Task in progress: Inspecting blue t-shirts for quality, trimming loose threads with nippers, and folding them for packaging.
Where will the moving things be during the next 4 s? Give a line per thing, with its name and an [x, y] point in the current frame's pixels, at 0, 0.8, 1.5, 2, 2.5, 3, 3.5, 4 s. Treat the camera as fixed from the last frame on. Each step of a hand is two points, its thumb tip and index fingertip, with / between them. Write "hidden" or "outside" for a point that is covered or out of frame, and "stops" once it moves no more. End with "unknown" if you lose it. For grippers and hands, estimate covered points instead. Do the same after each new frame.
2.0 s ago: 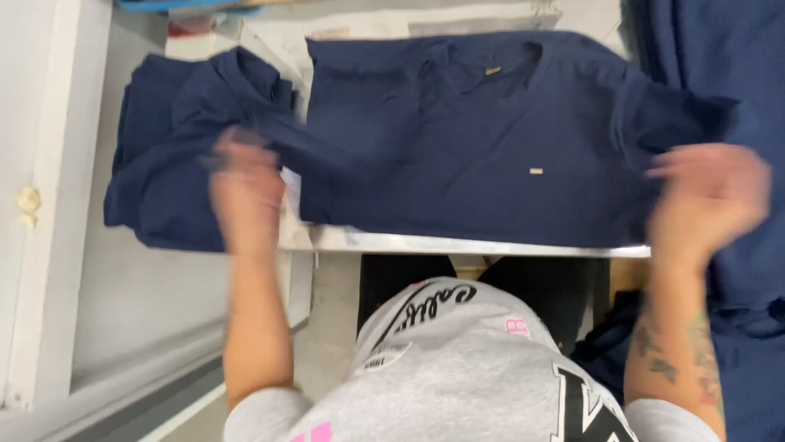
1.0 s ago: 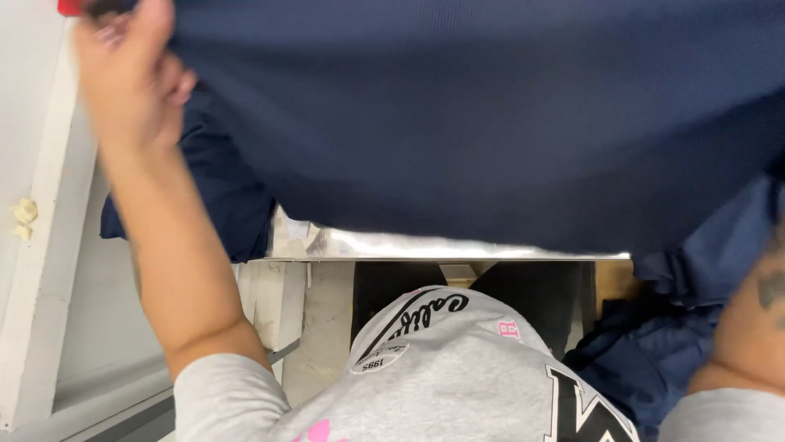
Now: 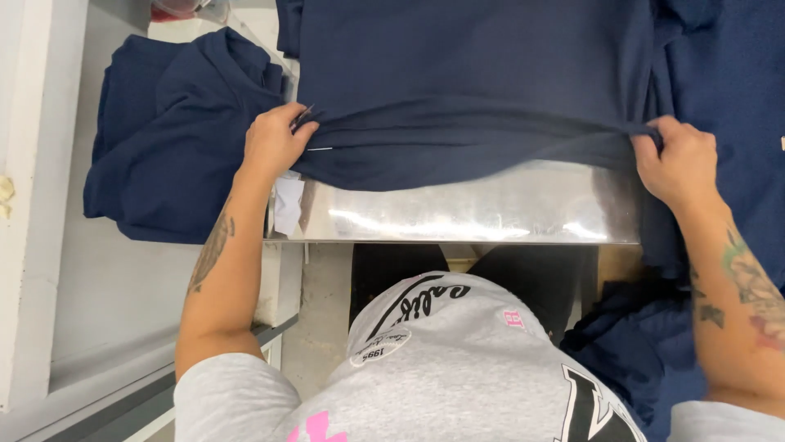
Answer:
navy blue t-shirt: [478, 80] [458, 63] [432, 43] [443, 53] [469, 48] [503, 51] [496, 95] [468, 85]
black thread nippers: [302, 118] [264, 98] [270, 97] [274, 97] [287, 165] [306, 102] hidden hidden
left hand: [313, 126]/[309, 117] [279, 104]/[281, 96] [319, 116]/[294, 83] [298, 100]/[288, 80] [293, 173]/[281, 164] [324, 108]/[309, 85] [272, 181]/[296, 172] [312, 164]/[319, 153]
right hand: [639, 135]/[649, 134] [679, 94]/[678, 105] [636, 96]/[645, 107] [633, 95]/[650, 87] [624, 110]/[651, 97] [683, 116]/[681, 95] [687, 195]/[668, 198] [632, 198]/[632, 191]

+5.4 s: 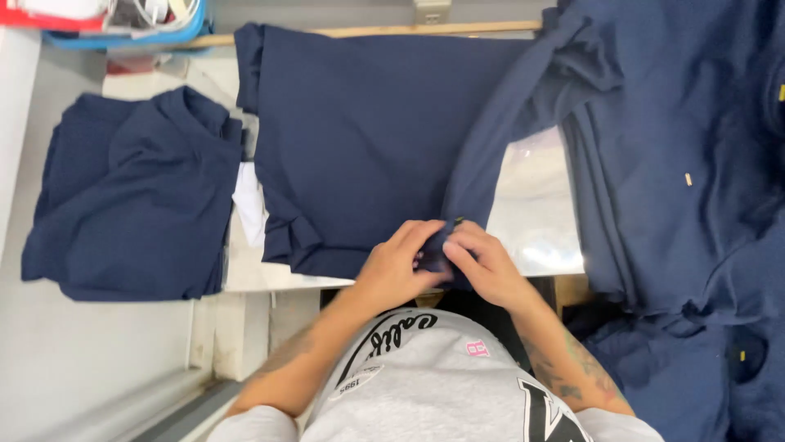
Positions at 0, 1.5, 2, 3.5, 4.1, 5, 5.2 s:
navy blue t-shirt: [392, 141] [488, 129] [422, 69] [412, 161] [406, 160] [407, 160] [418, 162]
black thread nippers: hidden [267, 59] [93, 128] [348, 76] [452, 159] hidden hidden
left hand: [432, 264]/[437, 226] outside [159, 148]/[142, 128] [339, 89]/[341, 75] [438, 151]/[455, 124] [511, 255]/[525, 250] [412, 105]/[410, 91]
right hand: [450, 244]/[449, 243] [766, 23]/[726, 43] [661, 123]/[686, 150] [465, 71]/[480, 86] [445, 84]/[471, 85] [515, 101]/[528, 100] [454, 127]/[470, 113]

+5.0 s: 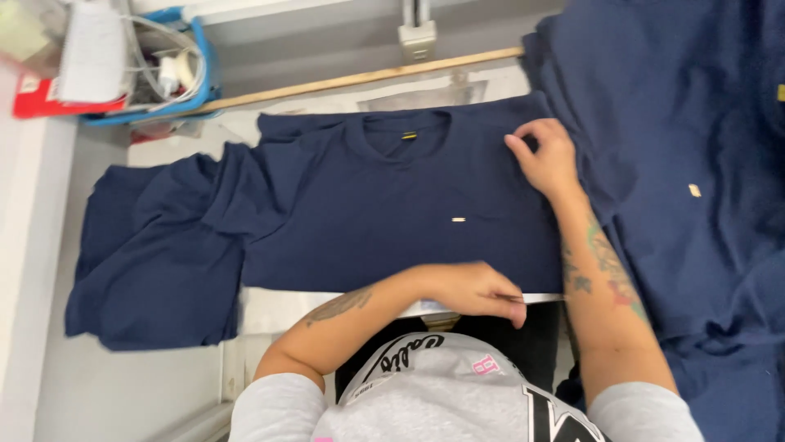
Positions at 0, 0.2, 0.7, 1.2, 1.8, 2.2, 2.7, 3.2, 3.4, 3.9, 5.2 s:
black thread nippers: hidden hidden [352, 108] [360, 215] [329, 129] [367, 155] [382, 191] [380, 152] [363, 124] [349, 113] [333, 240]
left hand: [512, 297]/[526, 290] [401, 153]/[398, 140] [351, 112]/[347, 112] [361, 205]/[363, 193] [326, 133]/[329, 116] [356, 149]/[362, 129] [374, 183]/[386, 165] [366, 149]/[378, 133] [361, 131]/[366, 107] [343, 127]/[343, 123] [347, 240]/[335, 231]
right hand: [505, 136]/[518, 133] [444, 170]/[458, 156] [357, 244]/[356, 183] [468, 158]/[464, 122] [438, 161]/[442, 135] [421, 187]/[457, 135] [452, 107]/[468, 111] [470, 96]/[478, 111] [443, 117]/[463, 110] [458, 110]/[473, 119] [408, 183]/[411, 175]

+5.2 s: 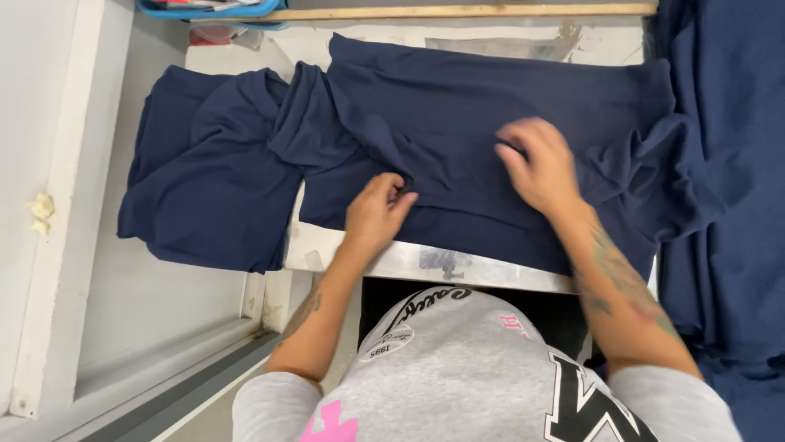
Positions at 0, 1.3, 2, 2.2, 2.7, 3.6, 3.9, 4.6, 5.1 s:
black thread nippers: [397, 193] [311, 171] [321, 203] [324, 213] [354, 214] [277, 187] [280, 186] [279, 176] [312, 202]
left hand: [411, 196]/[401, 183] [319, 163]/[312, 143] [307, 146]/[311, 135] [340, 211]/[350, 199] [361, 222]/[354, 204] [301, 174]/[300, 173] [300, 176]/[300, 175] [307, 170]/[308, 164] [330, 209]/[304, 192]
right hand: [497, 147]/[502, 138] [456, 259]/[453, 252] [422, 193]/[425, 186] [485, 135]/[488, 142] [417, 170]/[411, 149] [409, 176]/[406, 167] [413, 146]/[408, 147] [438, 134]/[401, 151] [622, 247]/[669, 237]

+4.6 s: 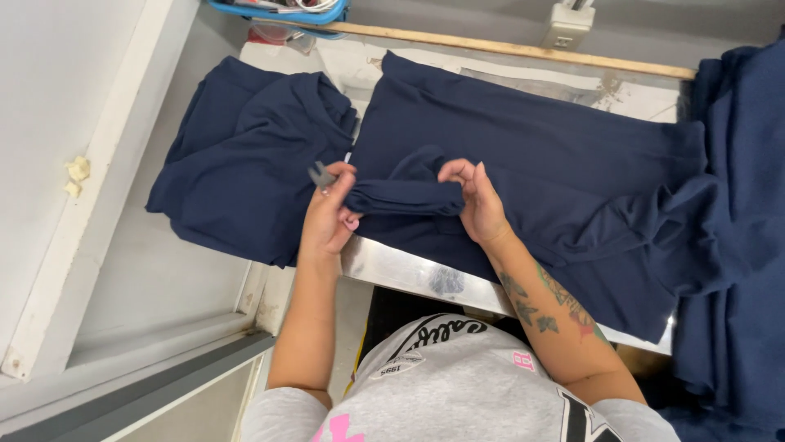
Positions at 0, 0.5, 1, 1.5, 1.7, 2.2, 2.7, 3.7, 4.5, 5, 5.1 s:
navy blue t-shirt: [521, 184] [524, 192] [529, 195] [531, 197] [536, 197] [535, 197] [546, 197] stops
black thread nippers: [323, 178] [344, 209] [400, 184] [477, 150] [519, 171] [556, 226] [542, 232] [542, 253] [536, 245] [541, 251] [544, 251]
left hand: [351, 176]/[351, 171] [361, 217]/[338, 198] [434, 240]/[436, 207] [480, 151]/[486, 145] [521, 173]/[534, 165] [562, 232]/[585, 222] [557, 239]/[560, 231] [559, 249]/[565, 245] [545, 244]/[552, 243] [537, 250]/[560, 230] [540, 252]/[563, 233]
right hand: [483, 162]/[443, 172] [645, 297]/[694, 293] [572, 284]/[618, 266] [584, 228]/[582, 225] [588, 231]/[580, 215] [586, 242]/[587, 212] [575, 250]/[582, 237] [562, 251]/[566, 243] [553, 251]/[561, 244] [563, 250]/[567, 245] [562, 252]/[567, 246]

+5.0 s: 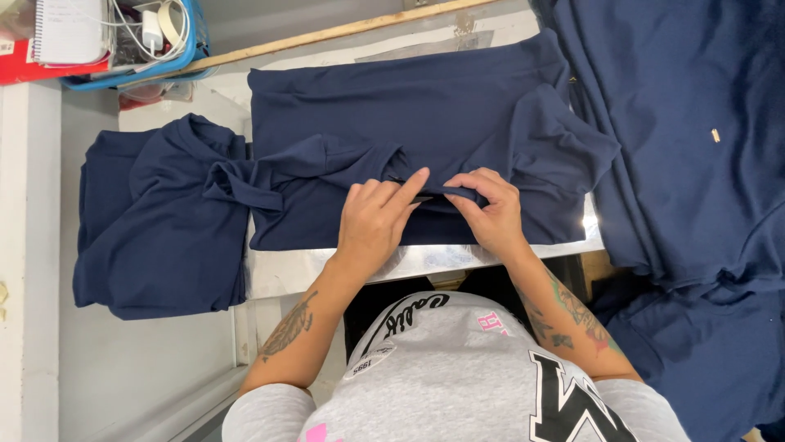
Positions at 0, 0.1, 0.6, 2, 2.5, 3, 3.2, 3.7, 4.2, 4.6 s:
black thread nippers: [420, 199] [422, 199] [429, 199] [435, 201] [435, 198] [416, 180] [412, 178] [418, 179] [438, 182] [438, 184]
left hand: [417, 200]/[426, 173] [421, 200]/[430, 175] [424, 199]/[436, 178] [436, 202]/[447, 179] [432, 196]/[444, 174] [423, 184]/[424, 175] [419, 180]/[421, 172] [421, 178]/[425, 172] [453, 190]/[459, 173] [448, 190]/[449, 184]
right hand: [447, 191]/[447, 184] [446, 192]/[447, 186] [448, 195]/[449, 188] [447, 196]/[451, 187] [446, 195]/[448, 184] [471, 191]/[468, 151] [479, 187]/[478, 152] [481, 184]/[481, 158] [461, 198]/[471, 157] [463, 194]/[462, 185]

